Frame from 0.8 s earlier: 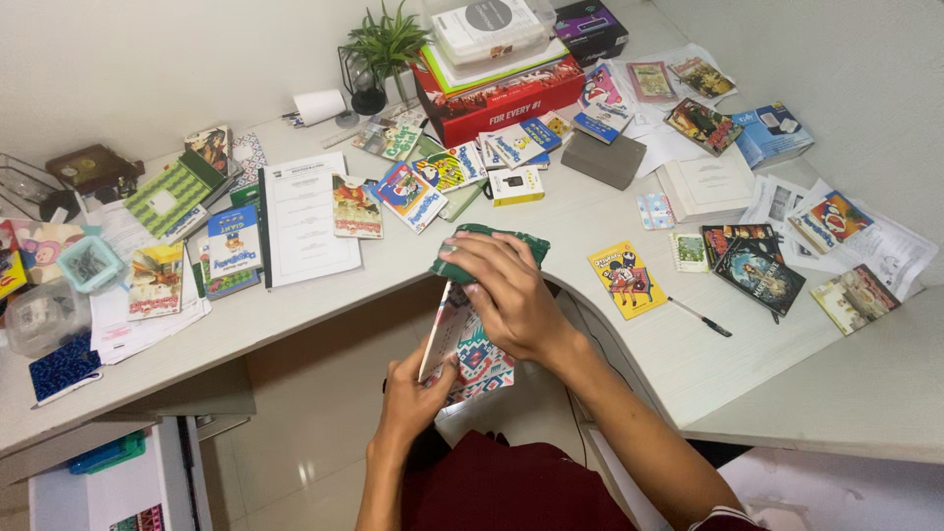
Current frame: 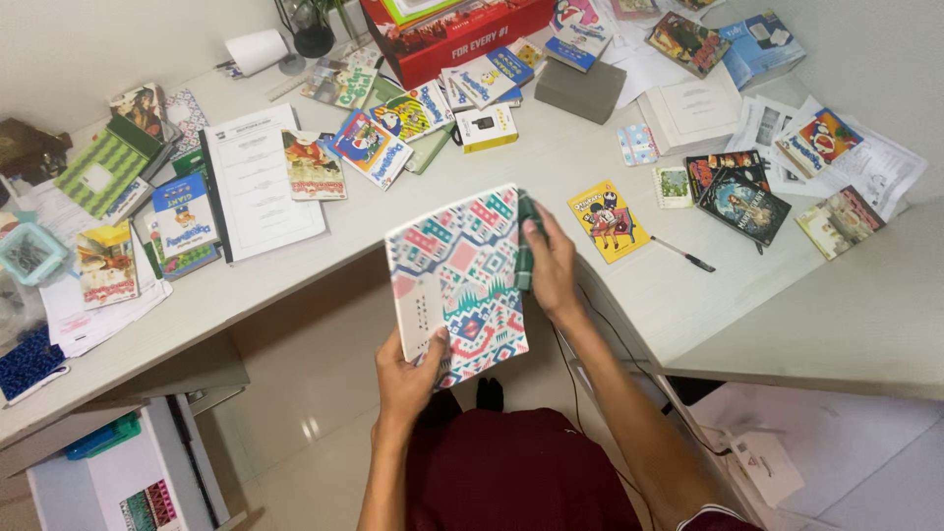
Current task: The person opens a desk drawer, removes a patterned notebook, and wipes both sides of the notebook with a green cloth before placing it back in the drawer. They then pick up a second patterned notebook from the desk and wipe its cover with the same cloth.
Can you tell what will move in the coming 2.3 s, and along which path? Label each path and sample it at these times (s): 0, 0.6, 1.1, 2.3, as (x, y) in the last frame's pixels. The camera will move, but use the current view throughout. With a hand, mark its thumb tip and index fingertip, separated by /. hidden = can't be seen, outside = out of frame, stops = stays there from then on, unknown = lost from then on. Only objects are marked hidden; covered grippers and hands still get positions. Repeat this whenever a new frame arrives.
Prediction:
colorful geometric patterned notebook: (459, 285) (402, 248) (399, 243) (337, 218)
green checked cloth: (527, 239) (493, 328) (466, 345) (407, 185)
left hand: (441, 330)/(437, 319) (418, 314)/(407, 301) (431, 311)/(431, 299) (328, 249)/(287, 244)
right hand: (527, 223)/(518, 201) (515, 284)/(487, 275) (478, 304)/(442, 298) (383, 195)/(389, 186)

